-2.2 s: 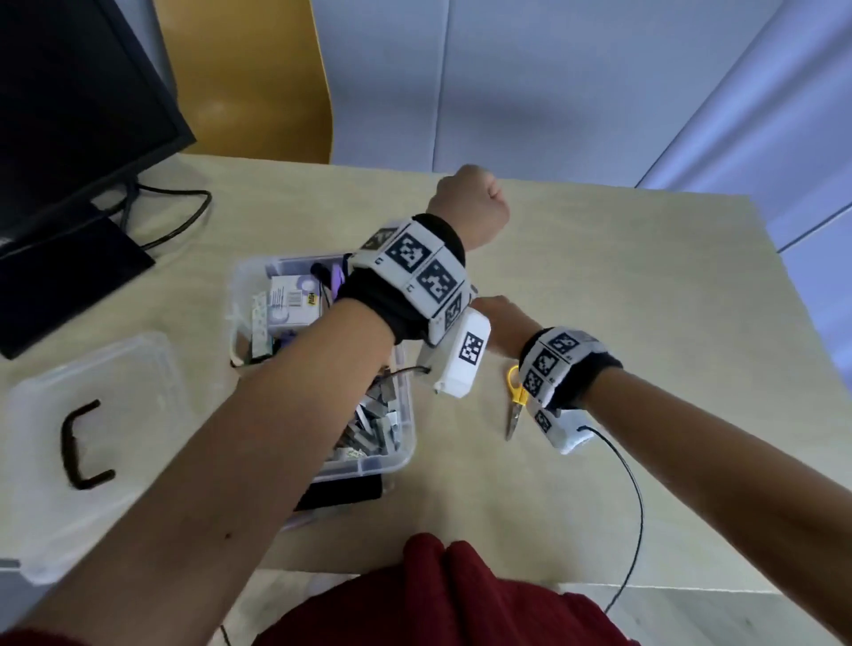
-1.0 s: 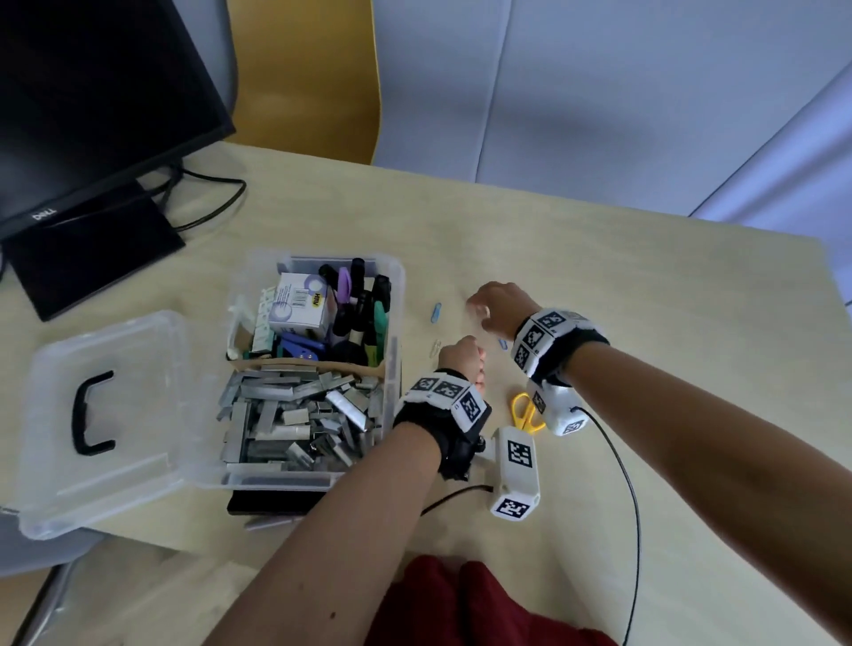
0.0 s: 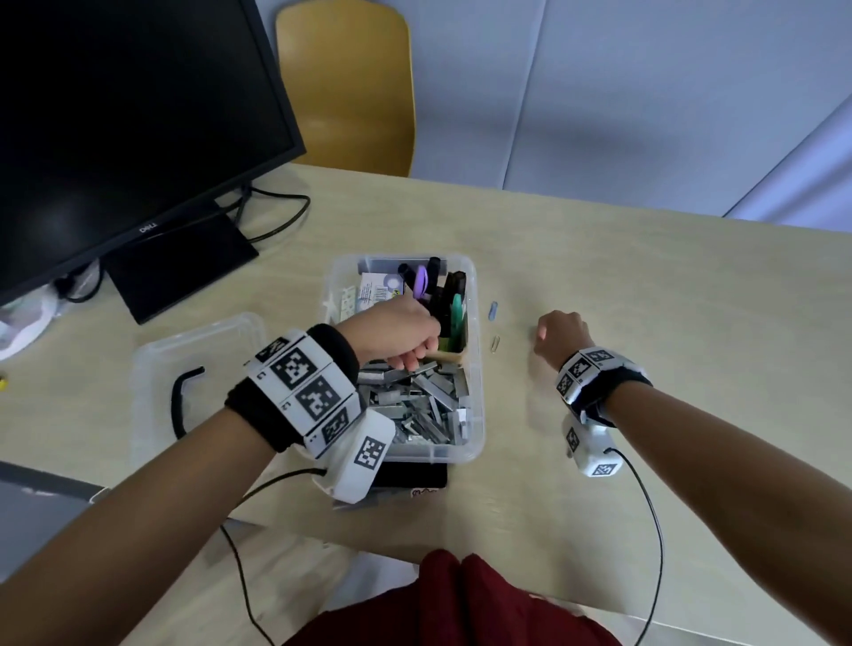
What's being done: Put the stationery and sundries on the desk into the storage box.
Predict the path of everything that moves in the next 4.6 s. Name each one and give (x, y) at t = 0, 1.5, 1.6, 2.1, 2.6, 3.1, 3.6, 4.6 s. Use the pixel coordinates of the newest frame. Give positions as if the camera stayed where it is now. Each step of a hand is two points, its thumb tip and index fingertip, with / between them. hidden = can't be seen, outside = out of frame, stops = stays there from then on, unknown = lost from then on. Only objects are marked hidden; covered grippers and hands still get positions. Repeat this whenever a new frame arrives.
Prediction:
clear plastic storage box: (403, 360) (401, 344) (399, 333) (398, 299) (396, 291) stops
left hand: (429, 330)/(436, 350) (348, 262)/(342, 246) (350, 252)/(344, 232) (359, 216)/(355, 201) (446, 173)/(458, 184) (535, 278)/(526, 278) (498, 313)/(482, 308) (445, 194)/(450, 199)
right hand: (548, 341)/(539, 340) (482, 298)/(473, 280) (451, 333)/(439, 309) (504, 346)/(491, 343) (529, 343)/(511, 339) (594, 329)/(601, 332) (583, 358)/(580, 358) (524, 260)/(510, 255)

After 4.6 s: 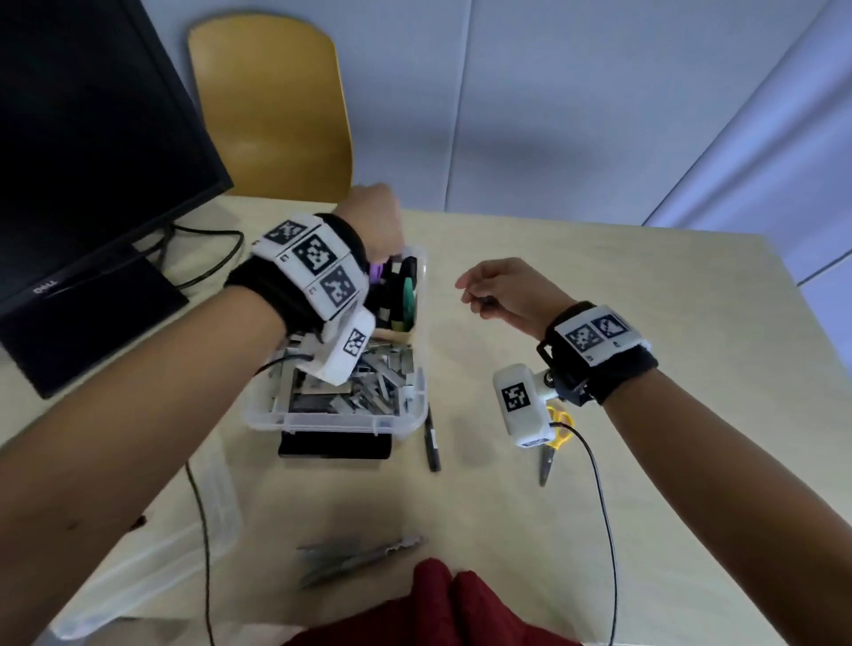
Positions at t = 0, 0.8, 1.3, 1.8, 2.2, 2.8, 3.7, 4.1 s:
dark slim pen: (431, 441) (431, 441) (431, 441) (431, 441) (421, 382) (401, 273) (356, 283) (349, 278)
silver marker pen: (362, 561) (362, 561) (362, 561) (362, 561) (362, 561) (362, 561) (337, 538) (356, 504)
left hand: (390, 233)/(396, 238) (347, 261)/(349, 271) (306, 251)/(325, 242) (296, 276)/(298, 227) (286, 286)/(295, 247) (406, 280)/(403, 293) (373, 257)/(372, 283) (366, 248)/(367, 283)
right hand: (477, 293)/(464, 291) (394, 297)/(386, 302) (390, 315)/(386, 317) (437, 386)/(432, 379) (439, 404)/(448, 411) (398, 254)/(407, 260) (346, 550)/(352, 552) (365, 513)/(347, 496)

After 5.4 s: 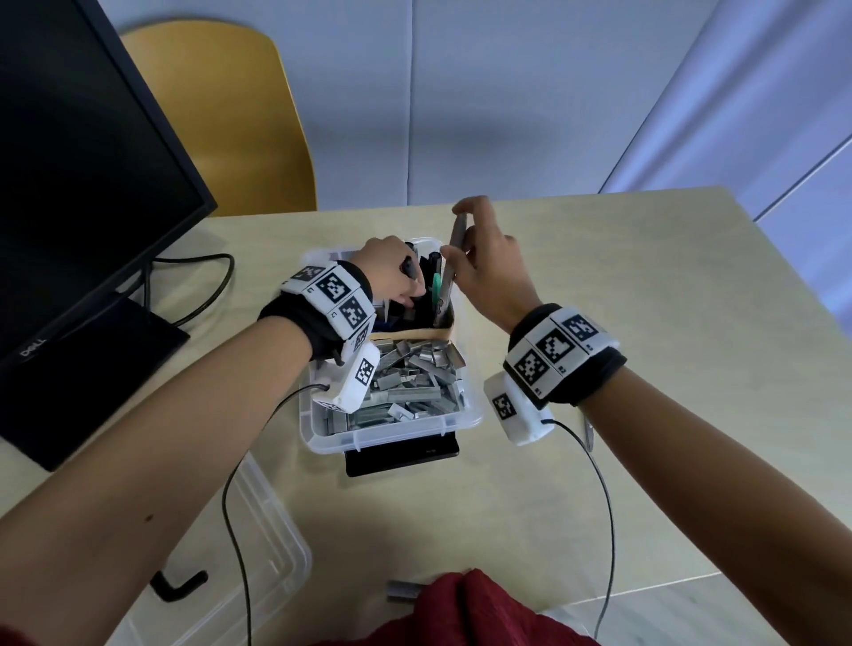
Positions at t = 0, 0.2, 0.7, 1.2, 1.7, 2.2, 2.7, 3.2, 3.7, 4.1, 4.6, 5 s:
dark slim pen: (407, 269) (422, 281) hidden hidden hidden hidden hidden hidden hidden hidden hidden hidden
left hand: (416, 288)/(421, 288) (429, 301)/(421, 299) (427, 296)/(424, 292) (419, 294)/(417, 296) (409, 246)/(416, 242) (419, 253)/(422, 253) (419, 255)/(422, 257) (423, 259)/(401, 238) (423, 260)/(401, 245) (398, 252)/(386, 243) (394, 258)/(370, 251) (389, 283)/(374, 283)
right hand: (450, 246)/(455, 218) (443, 275)/(434, 263) (433, 285)/(430, 267) (446, 296)/(450, 298) (437, 278)/(433, 260) (441, 259)/(427, 257) (437, 258)/(432, 260) (453, 259)/(426, 249) (455, 266)/(427, 258) (423, 285)/(415, 277) (425, 280)/(411, 273) (387, 415)/(382, 419)

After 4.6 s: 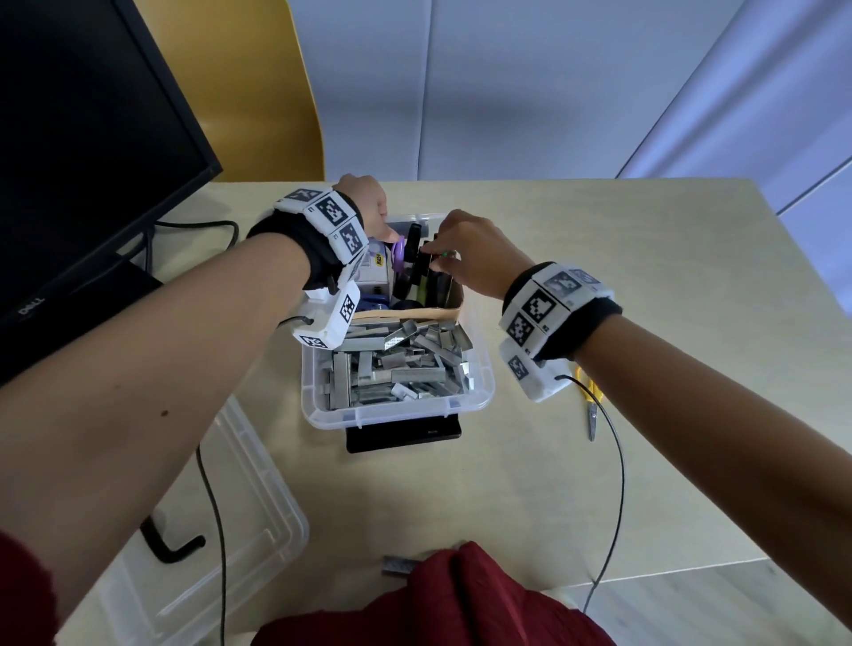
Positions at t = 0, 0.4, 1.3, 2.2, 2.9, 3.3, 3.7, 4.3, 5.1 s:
clear plastic storage box: (394, 320) (394, 320) (405, 313) (470, 308) (464, 314) (462, 315) (461, 314) (464, 312) (476, 316)
clear lid with black handle: (200, 519) (200, 519) (200, 519) (200, 519) (200, 519) (200, 519) (200, 519) (200, 519) (179, 543)
yellow-handled scissors: (590, 398) (590, 398) (590, 398) (590, 398) (603, 303) (564, 217) (529, 278) hidden hidden
strip of staples: (401, 566) (401, 566) (429, 490) hidden hidden hidden hidden hidden hidden
left hand: (404, 233)/(379, 226) (398, 258)/(382, 258) (338, 322)/(324, 310) (509, 309)/(499, 290) (401, 262)/(385, 219) (400, 271)/(391, 245) (397, 269)/(390, 246) (401, 267)/(388, 242) (232, 450)/(180, 388)
right hand: (435, 258)/(420, 251) (391, 394)/(385, 398) (425, 499)/(406, 482) (587, 341)/(587, 324) (594, 310)/(588, 298) (518, 201)/(527, 191) (510, 259)/(511, 257) (526, 292)/(516, 302) (373, 373)/(376, 338)

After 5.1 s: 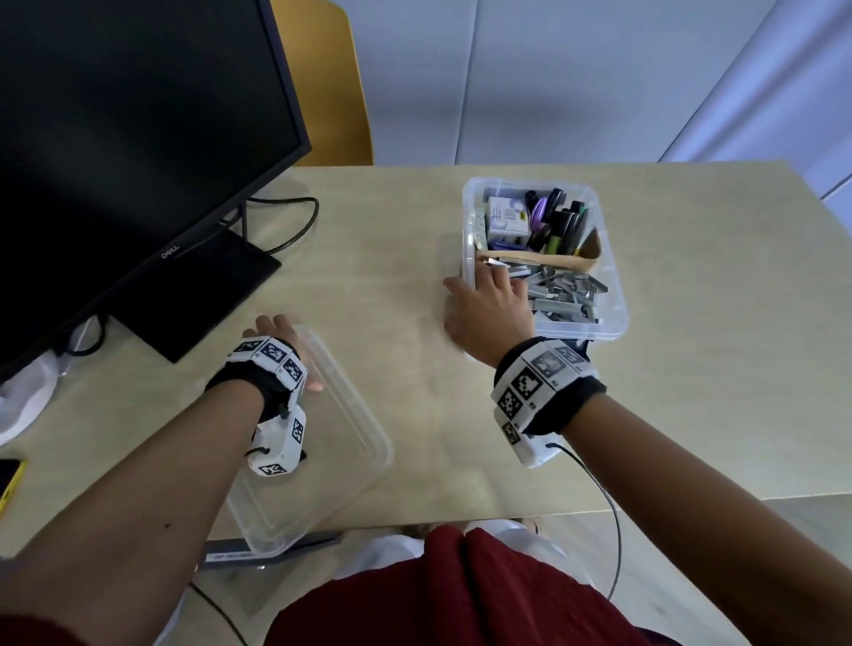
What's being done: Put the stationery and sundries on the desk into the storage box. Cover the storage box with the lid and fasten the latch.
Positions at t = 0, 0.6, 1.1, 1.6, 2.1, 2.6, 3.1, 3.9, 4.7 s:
clear plastic storage box: (542, 262) (545, 256) (551, 259) (551, 259) (551, 259) (551, 259) (548, 257) (532, 264) (536, 280)
clear lid with black handle: (296, 440) (405, 448) (403, 333) (514, 152) (586, 206) (581, 228) (574, 226) (559, 231) (560, 246)
left hand: (319, 386)/(276, 332) (420, 384)/(389, 331) (406, 258)/(403, 259) (496, 56)/(471, 62) (508, 199)/(485, 204) (482, 219)/(462, 229) (491, 219)/(441, 223) (478, 194)/(446, 209) (463, 225)/(418, 224)
right hand: (453, 309)/(453, 282) (489, 334)/(474, 314) (476, 292)/(482, 261) (543, 168)/(536, 151) (613, 193)/(609, 195) (608, 218)/(605, 227) (586, 207)/(574, 203) (576, 201)/(563, 205) (604, 235)/(618, 279)

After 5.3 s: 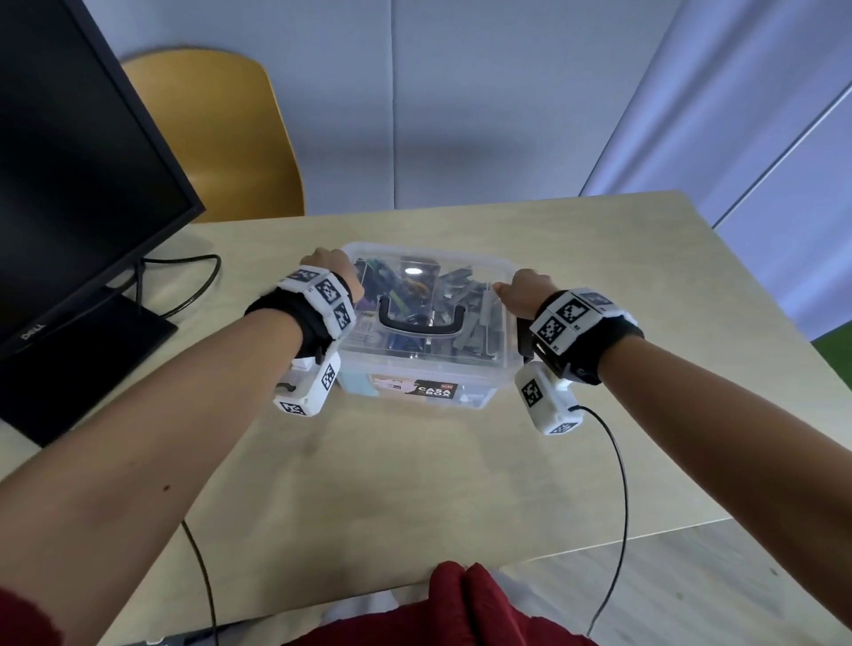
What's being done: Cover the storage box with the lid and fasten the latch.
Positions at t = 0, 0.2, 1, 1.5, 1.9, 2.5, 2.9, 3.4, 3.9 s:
clear plastic storage box: (421, 333) (421, 330) (436, 331) (423, 355) (422, 354) (414, 341) (413, 324) (425, 319) (428, 322)
clear lid with black handle: (421, 306) (421, 305) (444, 308) (423, 342) (421, 341) (411, 329) (410, 300) (424, 294) (425, 294)
left hand: (350, 288)/(334, 286) (349, 288)/(318, 298) (479, 264)/(490, 225) (474, 253)/(476, 255) (459, 253)/(462, 247) (382, 307)/(344, 289) (346, 289)/(348, 315) (350, 275)/(315, 277) (351, 307)/(325, 278)
right hand: (500, 281)/(514, 309) (498, 313)/(508, 318) (520, 303)/(524, 298) (499, 278)/(497, 273) (487, 264)/(488, 259) (501, 278)/(484, 260) (510, 272)/(497, 267) (505, 300)/(516, 259) (488, 298)/(506, 264)

